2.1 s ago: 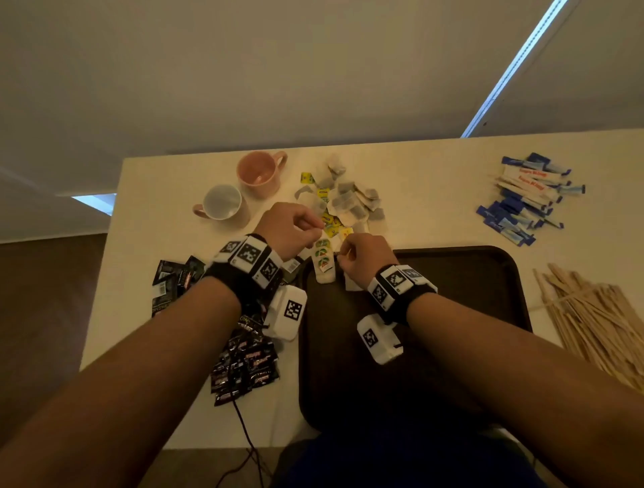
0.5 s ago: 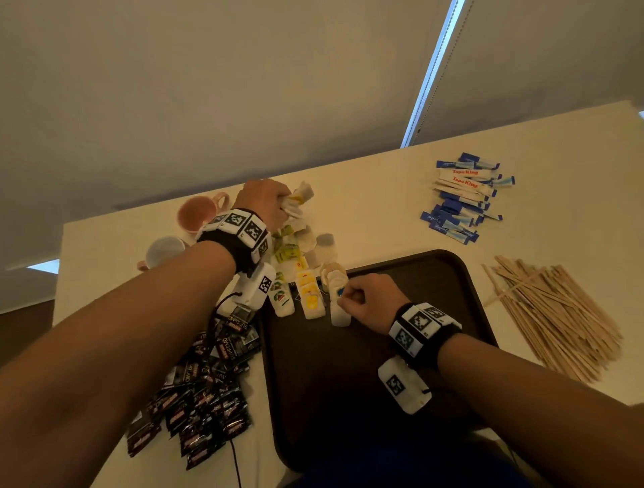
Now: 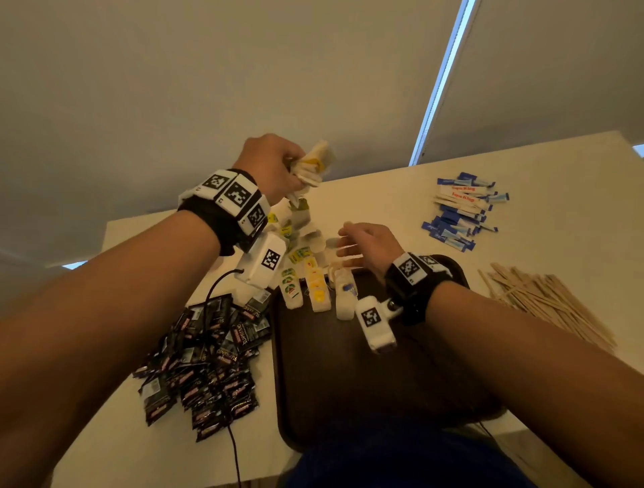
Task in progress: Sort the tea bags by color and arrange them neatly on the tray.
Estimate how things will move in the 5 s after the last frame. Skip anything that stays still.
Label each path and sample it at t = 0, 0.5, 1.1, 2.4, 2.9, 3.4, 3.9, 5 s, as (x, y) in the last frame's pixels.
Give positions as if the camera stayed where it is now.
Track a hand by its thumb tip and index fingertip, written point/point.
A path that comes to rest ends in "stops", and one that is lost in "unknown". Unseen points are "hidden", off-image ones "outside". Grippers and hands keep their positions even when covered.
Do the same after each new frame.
bunch of tea bags: (311, 167) (339, 184) (337, 235) (322, 247) (317, 254) (313, 255) (310, 260) (300, 270)
left hand: (312, 178)/(309, 165) (341, 207)/(342, 190) (331, 252)/(333, 237) (315, 244)/(318, 239) (322, 230)/(335, 240) (320, 236)/(329, 240) (317, 240)/(324, 239) (308, 251)/(311, 251)
right hand: (344, 225)/(338, 238) (348, 228)/(316, 241) (354, 219)/(331, 239) (330, 242)/(324, 251) (309, 240)/(309, 250) (320, 246)/(311, 251) (308, 246)/(314, 250) (348, 247)/(331, 235)

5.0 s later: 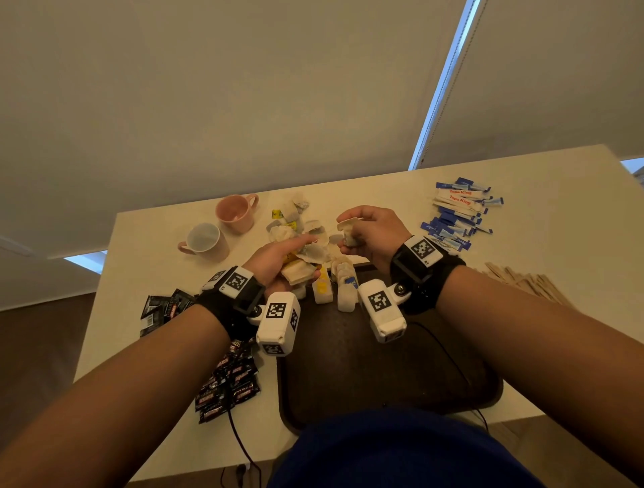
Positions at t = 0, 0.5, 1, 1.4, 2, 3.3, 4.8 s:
bunch of tea bags: (304, 263) (308, 264) (303, 260) (297, 248) (290, 260) (287, 313) (290, 313)
tea bag with yellow tag: hidden hidden hidden hidden (308, 261) (318, 310) (335, 297)
left hand: (317, 238)/(318, 240) (321, 239)/(323, 246) (310, 238)/(315, 243) (301, 224)/(303, 224) (293, 229)/(292, 231) (288, 310)/(289, 299) (296, 310)/(291, 315)
right hand: (353, 236)/(338, 224) (342, 238)/(329, 227) (312, 235)/(321, 229) (298, 249)/(313, 254) (313, 268)/(310, 263) (327, 320)/(329, 329) (325, 291)/(327, 301)

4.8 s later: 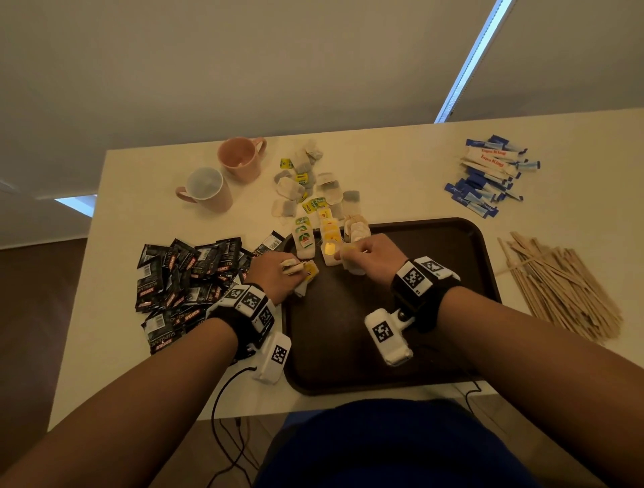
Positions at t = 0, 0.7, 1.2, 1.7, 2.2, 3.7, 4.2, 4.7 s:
bunch of tea bags: (300, 273) (296, 267) (295, 265) (297, 264) (298, 260) (299, 260) (301, 267) (307, 267)
tea bag with yellow tag: (349, 259) (338, 268) (332, 256) (332, 259) (333, 261) (333, 268) (335, 275) (335, 275)
left hand: (306, 269)/(301, 275) (304, 262)/(296, 269) (302, 260)/(297, 265) (306, 261)/(298, 267) (314, 261)/(307, 263) (312, 255)/(309, 256) (314, 243)/(314, 246) (316, 270)/(320, 248)
right hand: (339, 251)/(340, 262) (335, 259)/(331, 254) (333, 245)/(340, 239) (330, 241)/(330, 234) (339, 259)/(334, 253) (331, 247)/(339, 248) (311, 258)/(322, 250) (316, 270)/(323, 257)

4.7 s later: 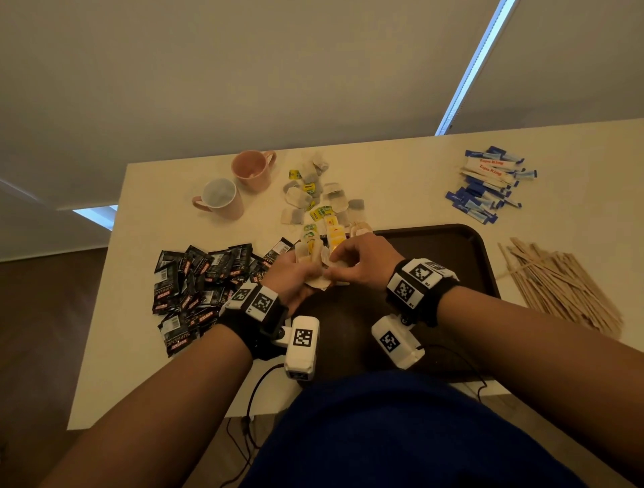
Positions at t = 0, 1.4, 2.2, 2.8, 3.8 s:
bunch of tea bags: (315, 269) (320, 265) (319, 264) (304, 261) (306, 210)
tea bag with yellow tag: hidden (328, 254) (333, 228) (347, 207) (345, 214)
left hand: (323, 272)/(328, 251) (324, 248)/(330, 244) (329, 256)/(332, 250) (306, 263)/(312, 251) (337, 209)/(335, 207)
right hand: (324, 271)/(330, 260) (331, 251)/(329, 250) (338, 225)/(339, 228) (353, 201)/(354, 198) (345, 208)/(344, 207)

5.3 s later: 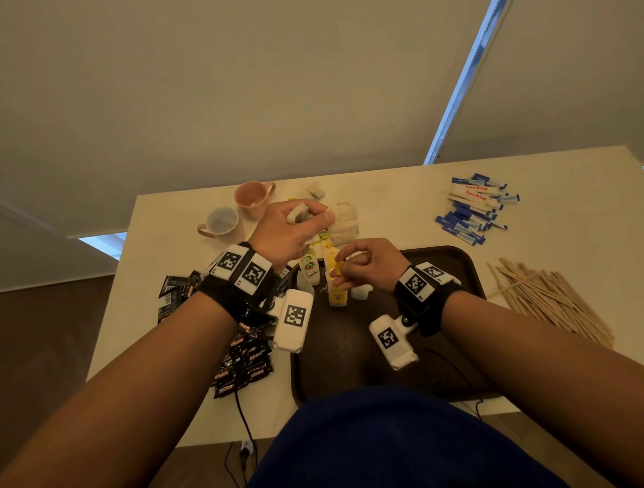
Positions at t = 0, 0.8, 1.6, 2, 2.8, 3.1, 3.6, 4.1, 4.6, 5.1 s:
bunch of tea bags: (299, 213) (301, 244) (296, 240) (289, 240) (296, 246) (299, 251) (298, 256) (298, 257) (303, 254) (300, 245)
tea bag with yellow tag: (342, 223) (340, 254) (332, 253) (335, 288) (337, 299) stops
left hand: (332, 212)/(330, 218) (329, 248)/(329, 253) (325, 242)/(325, 246) (315, 240)/(318, 246) (320, 245)/(322, 251) (317, 243)/(323, 252) (303, 235)/(316, 236) (306, 236)/(318, 240) (305, 237)/(312, 239) (300, 231)/(310, 228)
right hand: (342, 269)/(336, 264) (337, 222)/(333, 217) (334, 242)/(335, 239) (336, 278)/(338, 276) (342, 292)/(346, 289) (340, 274)/(347, 276) (308, 259)/(313, 257) (306, 249)/(306, 251) (315, 247)/(313, 247) (313, 240)/(319, 249)

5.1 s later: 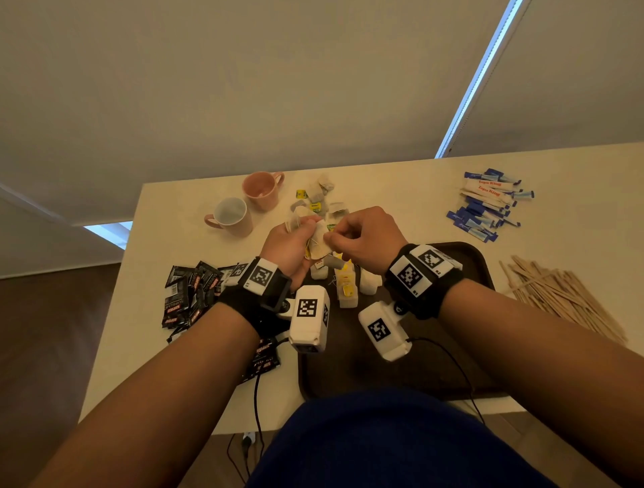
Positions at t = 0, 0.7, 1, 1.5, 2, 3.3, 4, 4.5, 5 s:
bunch of tea bags: (311, 237) (306, 218) (299, 212) (286, 205) (275, 207) (318, 232) (305, 225) (310, 203) (315, 203)
tea bag with green tag: (319, 241) (325, 228) (320, 219) (313, 210) (296, 214) (353, 245) (346, 237) (347, 221) (350, 206)
left hand: (311, 223)/(321, 220) (310, 207)/(328, 199) (304, 200)/(321, 193) (293, 192)/(307, 185) (282, 198)/(287, 191) (347, 237)/(342, 235) (335, 229)/(338, 225) (341, 211)/(344, 208) (345, 203)/(350, 193)
right hand: (326, 233)/(332, 242) (333, 219)/(333, 234) (329, 227)/(328, 243) (332, 235)/(332, 243) (344, 236)/(344, 244) (353, 193)/(348, 198) (375, 193)/(372, 198) (360, 192)/(356, 210) (354, 192)/(352, 197)

